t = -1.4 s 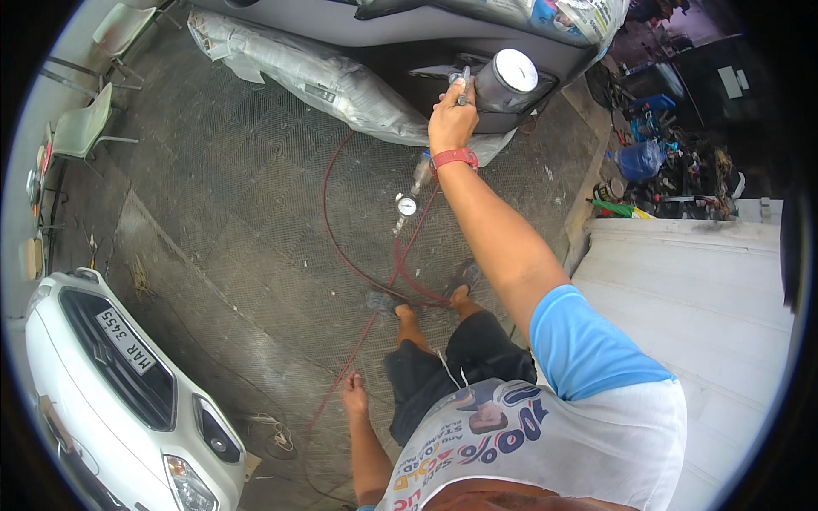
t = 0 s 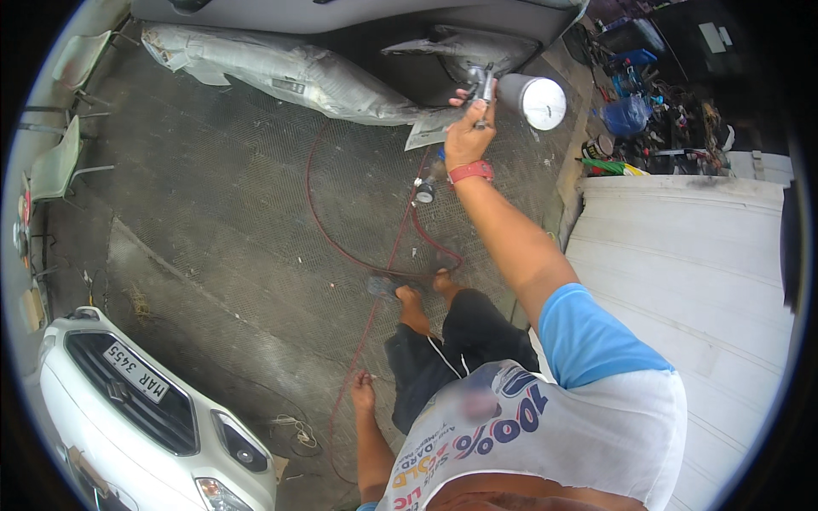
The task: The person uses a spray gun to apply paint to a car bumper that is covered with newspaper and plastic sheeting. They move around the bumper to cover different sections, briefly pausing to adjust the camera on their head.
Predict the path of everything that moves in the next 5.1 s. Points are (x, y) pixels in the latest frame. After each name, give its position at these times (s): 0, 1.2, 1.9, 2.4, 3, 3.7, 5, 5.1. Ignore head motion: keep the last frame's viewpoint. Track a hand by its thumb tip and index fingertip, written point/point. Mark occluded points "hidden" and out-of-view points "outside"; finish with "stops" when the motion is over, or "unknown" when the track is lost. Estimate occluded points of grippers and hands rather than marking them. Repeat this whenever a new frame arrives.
silver paint spray gun with cup and gauge: (489, 95) (565, 104) (528, 116) (555, 154) (547, 118) (458, 116) (341, 95) (340, 86)
red air hose: (335, 245) (374, 226) (411, 195) (413, 189) (375, 220) (357, 223) (301, 254) (299, 255)
left hand: (367, 375)/(365, 371) (426, 356)/(419, 355) (410, 268)/(402, 271) (457, 320)/(439, 312) (461, 343)/(437, 334) (417, 350)/(401, 344) (346, 368)/(339, 364) (337, 373)/(330, 369)
right hand: (475, 97)/(486, 78) (579, 108)/(555, 90) (546, 123)/(516, 102) (562, 161)/(537, 156) (549, 114)/(530, 118) (459, 116)/(446, 108) (335, 98)/(334, 83) (336, 86)/(329, 82)

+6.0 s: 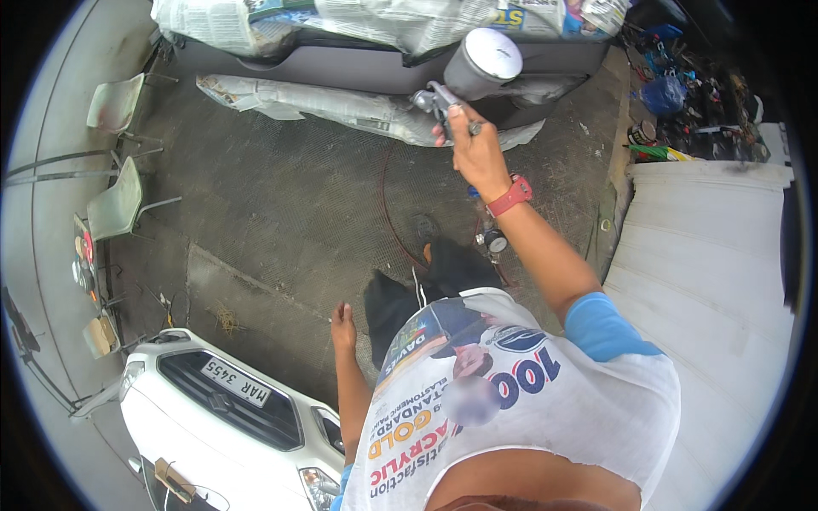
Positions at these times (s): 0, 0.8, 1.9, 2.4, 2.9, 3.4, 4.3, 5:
silver paint spray gun with cup and gauge: (452, 102) (275, 88) (241, 90) (213, 94) (177, 80) (162, 66) (164, 101) (255, 142)
red air hose: (389, 224) (270, 228) (271, 149) (192, 155) (160, 164) (140, 200) (166, 136) (205, 234)
left hand: (349, 306)/(343, 304) (269, 322)/(273, 325) (216, 265)/(220, 268) (194, 215)/(198, 214) (166, 224)/(169, 226) (175, 215)/(181, 215) (167, 198)/(172, 199) (162, 218)/(165, 219)
right hand: (452, 106)/(441, 94) (267, 84)/(278, 93) (229, 99)/(244, 86) (202, 95)/(216, 102) (166, 79)/(186, 83) (154, 65)/(169, 71) (154, 111)/(167, 95) (244, 148)/(261, 132)

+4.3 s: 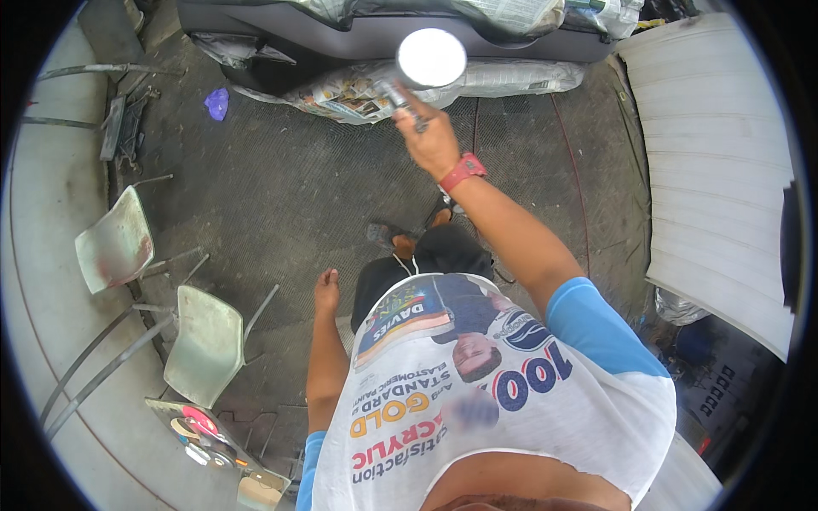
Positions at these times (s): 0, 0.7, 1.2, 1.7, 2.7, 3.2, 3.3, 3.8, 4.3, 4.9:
silver paint spray gun with cup and gauge: (412, 95) (530, 120) (609, 116) (592, 134) (591, 99) (589, 92) (588, 91) (591, 93) (595, 97) (560, 98)
red air hose: (478, 134) (516, 237) (558, 233) (571, 175) (529, 157) (522, 150) (524, 150) (546, 155) (534, 156) (536, 152)
left hand: (334, 272)/(329, 272) (340, 300)/(333, 302) (402, 283)/(387, 281) (439, 311)/(434, 312) (346, 191)/(336, 196) (337, 202)/(330, 211) (338, 205)/(329, 213) (348, 192)/(335, 198) (354, 187)/(341, 191) (358, 182)/(346, 187)
right hand: (397, 113)/(398, 89) (520, 130)/(527, 111) (602, 116)/(606, 106) (594, 142)/(588, 124) (595, 103)/(583, 92) (591, 91)/(585, 87) (589, 91)/(583, 85) (593, 97)/(583, 85) (597, 100)/(585, 89) (562, 104)/(561, 86)

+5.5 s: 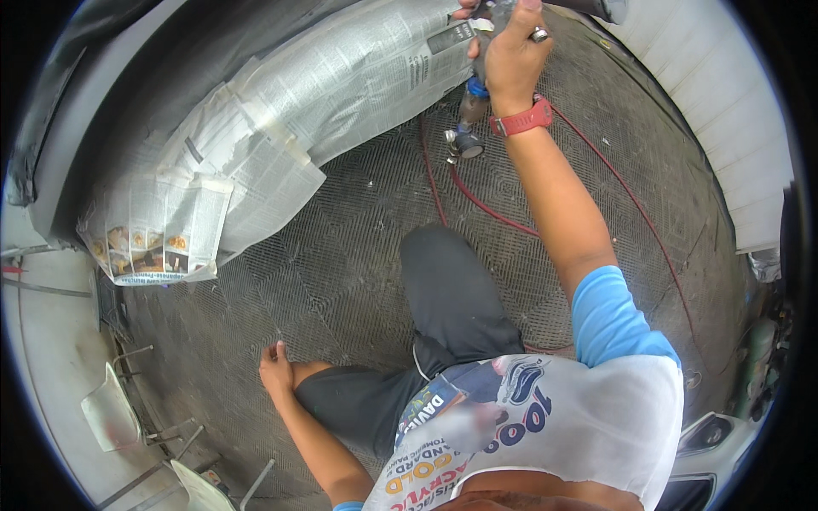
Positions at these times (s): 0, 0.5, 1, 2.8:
silver paint spray gun with cup and gauge: (496, 20) (249, 120) (140, 249) outside
red air hose: (492, 213) (340, 269) (254, 331) (538, 241)
right hand: outside/(472, 4) (251, 120)/(245, 140) (123, 252)/(120, 231) outside

